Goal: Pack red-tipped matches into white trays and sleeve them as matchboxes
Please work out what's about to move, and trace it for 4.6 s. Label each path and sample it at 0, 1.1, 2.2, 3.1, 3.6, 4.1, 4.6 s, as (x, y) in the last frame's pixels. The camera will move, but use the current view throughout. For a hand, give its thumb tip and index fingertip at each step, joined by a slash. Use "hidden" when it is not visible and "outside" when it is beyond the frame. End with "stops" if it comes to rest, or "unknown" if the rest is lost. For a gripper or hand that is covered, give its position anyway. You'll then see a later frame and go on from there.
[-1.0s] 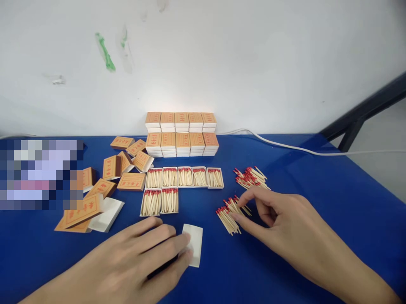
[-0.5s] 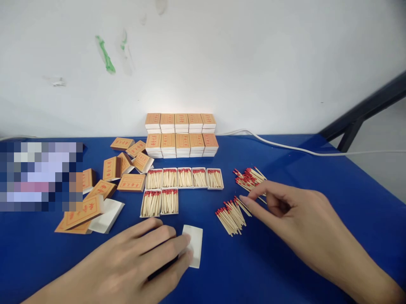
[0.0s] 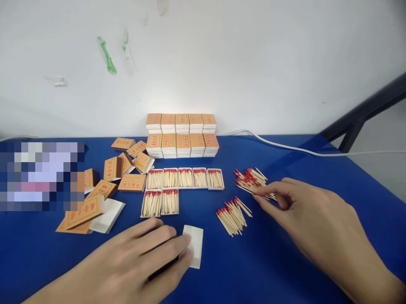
single red-tipped match: (250, 192) (245, 197) (257, 206) (244, 205) hidden hidden hidden
right hand: (254, 187)/(258, 197) (252, 197)/(250, 202) (254, 193)/(262, 201) (243, 199)/(249, 206) (250, 188)/(248, 192) (252, 185)/(248, 189) (250, 190)/(250, 197)

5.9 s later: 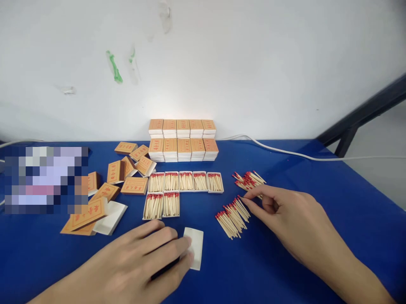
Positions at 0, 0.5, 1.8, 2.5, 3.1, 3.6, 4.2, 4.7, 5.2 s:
white matchbox tray: (193, 248) (193, 248) (193, 248) (193, 248) (193, 248) (189, 259) (183, 264) (189, 263) (183, 261)
bunch of red-tipped matches: (237, 216) (237, 216) (231, 216) (233, 216) (232, 216) (232, 215) (236, 209) (232, 218) (191, 253)
left hand: (173, 266)/(190, 260) (174, 268)/(191, 263) (173, 268)/(192, 263) (173, 264)/(195, 247) (183, 256)/(200, 232) (185, 270)/(196, 232) (178, 270)/(185, 242) (183, 267)/(183, 251) (181, 265)/(181, 251)
right hand: (243, 196)/(248, 205) (242, 199)/(249, 206) (219, 220)/(238, 214) (224, 215)/(244, 225) (230, 211)/(239, 222) (232, 209)/(238, 218) (234, 203)/(243, 212) (221, 219)/(233, 231) (194, 246)/(200, 260)

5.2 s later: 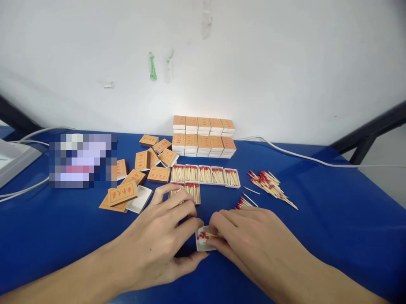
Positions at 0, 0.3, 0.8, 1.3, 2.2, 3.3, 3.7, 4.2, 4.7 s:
white matchbox tray: (208, 239) (208, 237) (213, 231) (210, 229) (211, 230) (215, 237) stops
bunch of red-tipped matches: (210, 236) (209, 235) (212, 227) (209, 224) (209, 227) (214, 233) stops
bunch of red-tipped matches: hidden hidden hidden hidden hidden (248, 208) (248, 207) (252, 200) (218, 241)
left hand: (207, 241)/(205, 231) (206, 238)/(202, 231) (209, 232)/(207, 226) (206, 228)/(205, 226) (207, 230)/(207, 223) (205, 234)/(212, 227) (208, 235)/(212, 229) (209, 236)/(213, 227) (209, 238)/(209, 222)
right hand: (212, 231)/(221, 241) (202, 241)/(213, 238) (222, 218)/(222, 220) (222, 224)/(210, 222) (221, 220)/(217, 225) (245, 198)/(253, 202) (246, 201)/(253, 205) (251, 197)/(257, 208) (229, 246)/(226, 248)

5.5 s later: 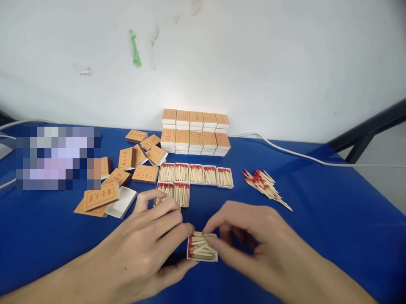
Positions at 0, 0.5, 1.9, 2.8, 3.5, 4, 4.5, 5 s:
bunch of red-tipped matches: hidden (237, 219) (210, 244) (202, 244) (206, 246) (207, 249) (203, 249) (203, 246)
left hand: (195, 246)/(196, 238) (199, 246)/(195, 232) (197, 247)/(196, 233) (197, 248)/(197, 234) (198, 248)/(198, 254) (198, 247)/(205, 254) (198, 253)/(190, 249) (196, 246)/(201, 252)
right hand: (209, 235)/(207, 243) (233, 221)/(246, 221) (211, 245)/(217, 251) (210, 240)/(208, 251) (214, 238)/(216, 247) (214, 242)/(217, 251) (213, 237)/(214, 250) (206, 238)/(213, 249)

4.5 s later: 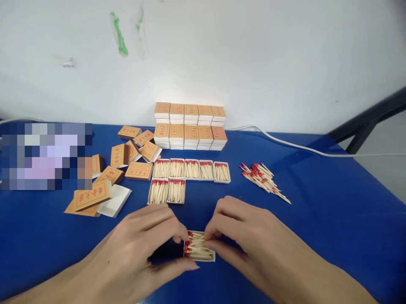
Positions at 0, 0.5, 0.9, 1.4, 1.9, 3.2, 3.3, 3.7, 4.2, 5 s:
white matchbox tray: (199, 246) (199, 242) (198, 245) (198, 246) (200, 246) (199, 247) (198, 243) (198, 235) (200, 237) (198, 240)
bunch of red-tipped matches: (199, 246) (199, 242) (197, 245) (197, 245) (199, 246) (199, 246) (197, 242) (198, 235) (198, 238) (196, 240)
pair of red-tipped matches: hidden hidden hidden hidden hidden (225, 219) (225, 219) (224, 217) (203, 228) hidden
left hand: (193, 251)/(184, 247) (190, 244)/(196, 250) (199, 252)/(191, 245) (194, 247)/(195, 240) (191, 251)/(186, 249) (193, 254)/(193, 240) (190, 249)/(193, 235) (193, 240)/(195, 229) (189, 244)/(193, 232) (189, 244)/(193, 234)
right hand: (209, 234)/(210, 247) (202, 235)/(209, 246) (205, 236)/(210, 248) (201, 242)/(204, 251) (197, 249)/(198, 254) (209, 226)/(207, 231) (223, 202)/(228, 206) (229, 211)/(231, 223) (211, 226)/(213, 241) (200, 239)/(201, 252)

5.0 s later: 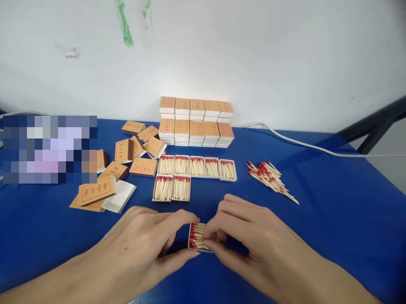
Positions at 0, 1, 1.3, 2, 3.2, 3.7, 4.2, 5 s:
white matchbox tray: (204, 237) (203, 236) (208, 232) (203, 195) (197, 190) stops
white matchbox tray: (120, 197) (120, 197) (120, 197) (120, 197) (120, 197) (120, 197) (127, 211) (141, 237)
bunch of red-tipped matches: (202, 237) (203, 236) (207, 232) (203, 195) (197, 190) stops
left hand: (195, 241)/(199, 231) (197, 243)/(201, 229) (186, 230)/(203, 204) (184, 222)/(193, 225) unknown
right hand: (206, 237)/(206, 250) (211, 221)/(219, 232) (212, 222)/(232, 244) (212, 194)/(221, 209) (209, 188)/(215, 203) (213, 190)/(218, 206) (151, 235)/(148, 227) (161, 258)/(158, 269)

